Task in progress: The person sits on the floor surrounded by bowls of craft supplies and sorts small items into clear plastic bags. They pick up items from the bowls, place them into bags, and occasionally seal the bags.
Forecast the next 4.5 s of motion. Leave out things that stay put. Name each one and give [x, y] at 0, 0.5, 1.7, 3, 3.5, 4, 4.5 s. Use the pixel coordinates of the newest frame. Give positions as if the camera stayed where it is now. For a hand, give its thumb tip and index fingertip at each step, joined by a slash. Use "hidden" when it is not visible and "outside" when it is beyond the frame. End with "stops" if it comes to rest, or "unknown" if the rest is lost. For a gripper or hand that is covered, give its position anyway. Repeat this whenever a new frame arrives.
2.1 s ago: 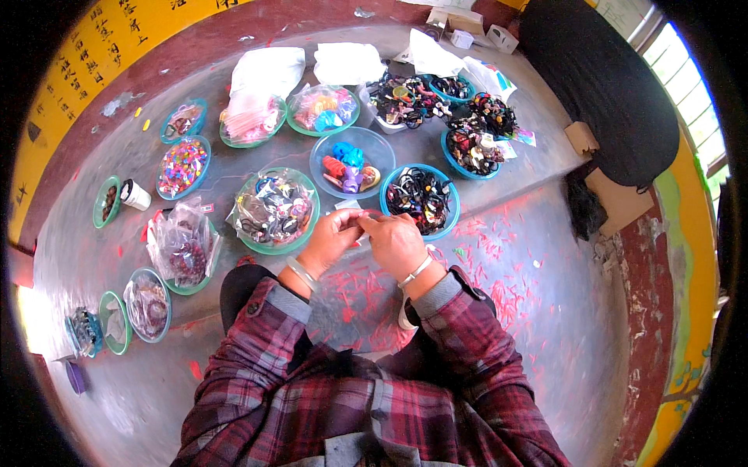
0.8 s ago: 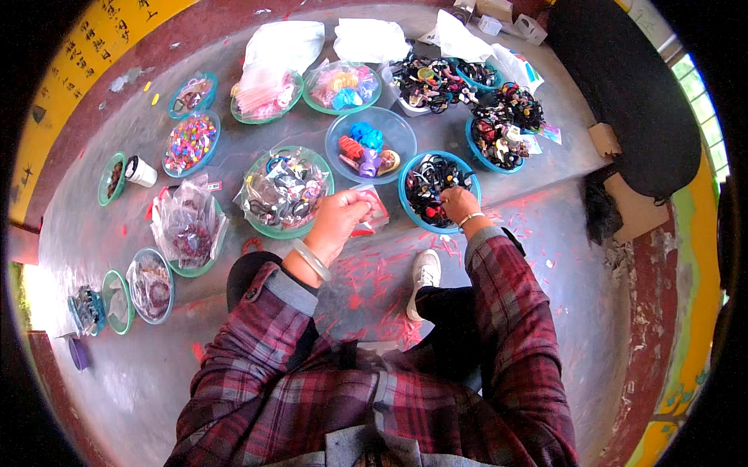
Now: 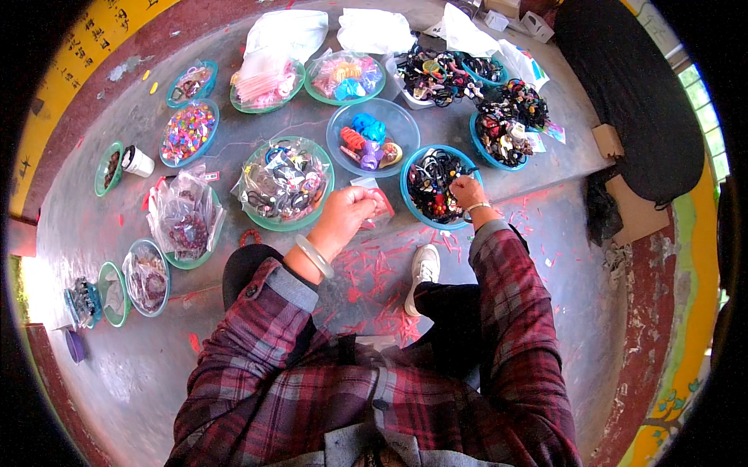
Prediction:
small clear plastic bag with red strip: [376, 207] [374, 202] [375, 210] [383, 222] [371, 207] [370, 206] [376, 211]
black hair tie with red ornament: [453, 182] [435, 162] [385, 205] [389, 225] [378, 210] [380, 200] [382, 206]
left hand: [374, 199]/[381, 203] [374, 199]/[381, 202] [377, 201]/[381, 210] [383, 202]/[395, 210] [366, 187]/[383, 192] [363, 182]/[379, 184] [374, 193]/[378, 202]
right hand: [451, 184]/[452, 187] [459, 152]/[453, 151] [393, 207]/[389, 192] [401, 207]/[395, 199] [402, 196]/[405, 176] [396, 206]/[402, 198] [394, 194]/[395, 187]

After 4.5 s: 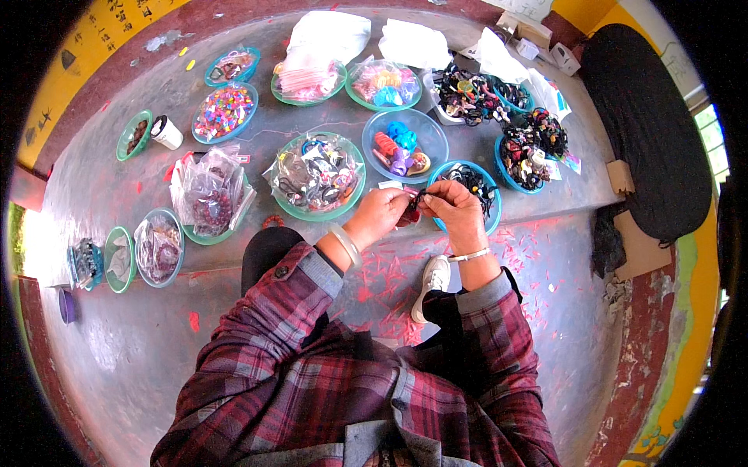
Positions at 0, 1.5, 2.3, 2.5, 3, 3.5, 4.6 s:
left hand: [407, 195]/[409, 204] [403, 183]/[416, 190] [411, 197]/[420, 200] [401, 184]/[416, 191] [408, 188]/[419, 194] [413, 197]/[416, 208] [407, 194]/[411, 202]
right hand: [427, 197]/[429, 191] [426, 211]/[422, 199] [410, 226]/[412, 209] [431, 204]/[434, 189] [426, 207]/[428, 202] [433, 218]/[425, 212] [417, 228]/[414, 213]

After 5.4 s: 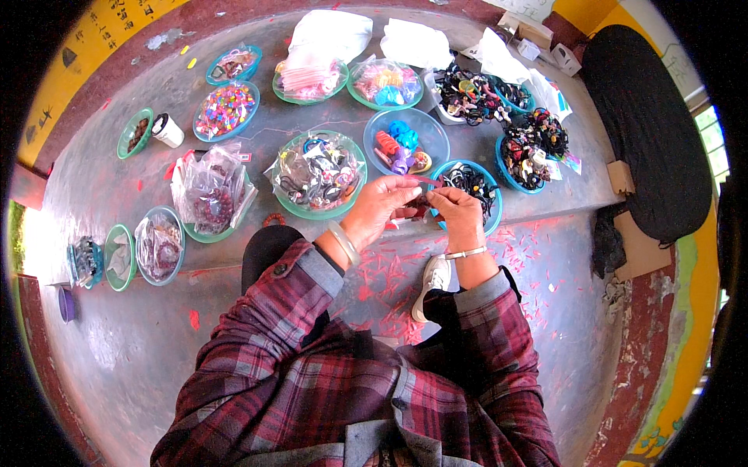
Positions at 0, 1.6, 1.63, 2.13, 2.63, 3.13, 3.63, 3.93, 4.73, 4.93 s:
small clear plastic bag with red strip: [416, 200] [411, 200] [411, 199] [417, 208] [416, 215] [415, 216] [416, 217] [416, 218] [417, 210] [418, 212]
left hand: [411, 186]/[419, 187] [405, 182]/[416, 181] [405, 182]/[416, 180] [418, 201]/[423, 191] [416, 212]/[423, 206] [413, 213]/[422, 209] [412, 218]/[421, 213] [411, 217]/[422, 210] [415, 207]/[424, 199] [415, 212]/[422, 207]
right hand: [430, 194]/[429, 196] [442, 189]/[442, 187] [443, 189]/[445, 186] [429, 201]/[430, 194] [426, 208]/[430, 209] [427, 208]/[430, 208] [426, 213]/[429, 213] [426, 211]/[429, 212] stops

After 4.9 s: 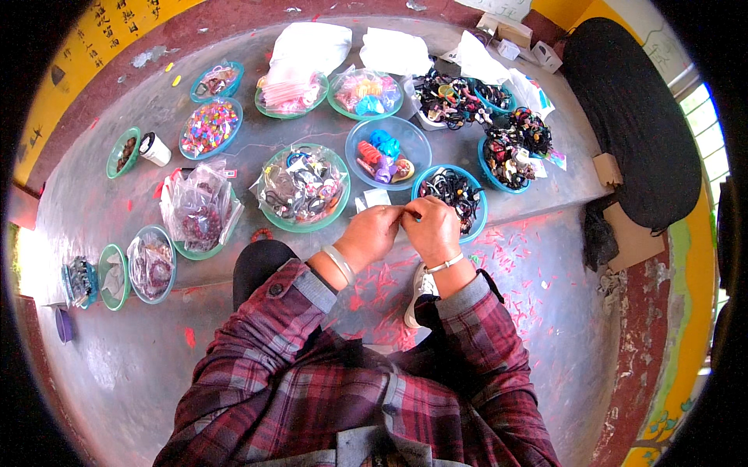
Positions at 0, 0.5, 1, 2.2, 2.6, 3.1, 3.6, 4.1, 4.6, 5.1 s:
black hair tie with red ornament: hidden hidden hidden [390, 227] [390, 228] [391, 229] [393, 230] [398, 239] [404, 228] [411, 223]
left hand: [398, 220]/[405, 214] [398, 217]/[405, 212] [396, 212]/[401, 207] [387, 202]/[396, 205] [387, 205]/[395, 207] [390, 207]/[397, 210] [397, 208]/[404, 211] [397, 211]/[404, 214] [388, 197]/[401, 199] [391, 194]/[406, 196]
right hand: [409, 213]/[411, 213] [410, 214]/[411, 214] [410, 211]/[409, 210] [518, 308]/[521, 308] [513, 330]/[516, 325] [511, 339]/[514, 329] [511, 347]/[524, 342] [540, 295]/[536, 294] [415, 214]/[416, 203] [427, 210]/[427, 207]

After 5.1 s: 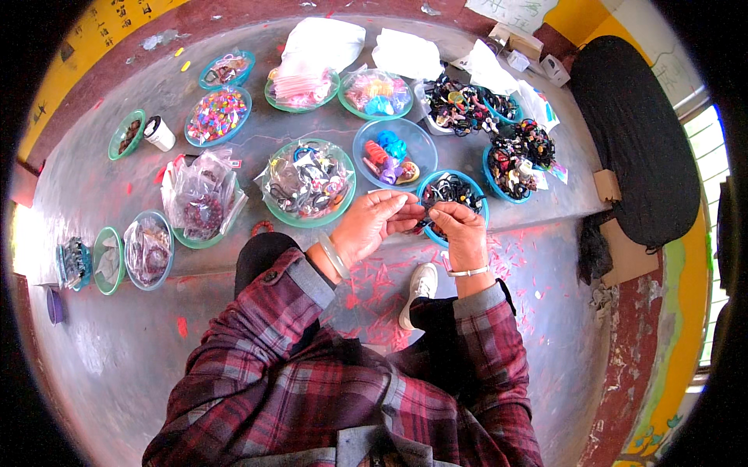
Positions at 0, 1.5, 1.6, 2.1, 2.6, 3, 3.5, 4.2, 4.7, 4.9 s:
left hand: [401, 196]/[414, 198] [403, 199]/[413, 197] [402, 199]/[412, 197] [399, 196]/[411, 187] [409, 206]/[413, 208] [410, 204]/[415, 209] [412, 210]/[416, 214] [400, 193]/[411, 200] [414, 209]/[418, 199] [416, 228]/[416, 218]
right hand: [433, 214]/[434, 211] [435, 212]/[432, 205] [436, 213]/[432, 207] [437, 217]/[431, 214] [434, 222]/[426, 216] [440, 221]/[435, 200] [425, 218]/[427, 216] [454, 203]/[451, 198] [436, 215]/[437, 213] [427, 223]/[428, 219]

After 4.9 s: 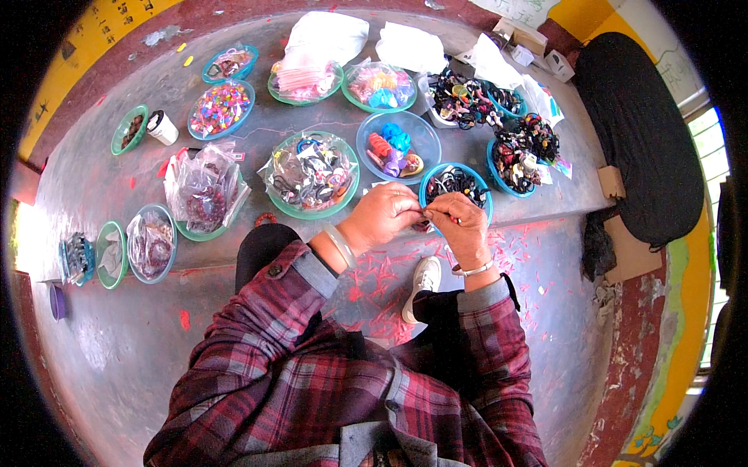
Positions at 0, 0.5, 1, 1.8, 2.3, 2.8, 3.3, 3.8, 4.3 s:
small clear plastic bag with red strip: [424, 221] [428, 215] [441, 201] [425, 204] [417, 212] [394, 226] [270, 189] [293, 179] hidden
black hair tie with red ornament: [422, 225] [427, 220] [436, 211] [421, 206] [416, 215] [394, 230] hidden hidden hidden
left hand: [420, 219]/[420, 209] [412, 206]/[413, 206] [418, 208]/[424, 203] [407, 194]/[416, 191] [411, 203]/[418, 203] [383, 216]/[389, 216] [261, 190]/[263, 190] [294, 187]/[294, 187] [289, 185]/[292, 189]
right hand: [431, 214]/[432, 210] [447, 207]/[448, 203] [470, 190]/[467, 192] [463, 193]/[459, 194] [460, 190]/[453, 189] [445, 198]/[431, 199] [449, 195]/[433, 203] [439, 198]/[425, 207] [460, 192]/[446, 198]

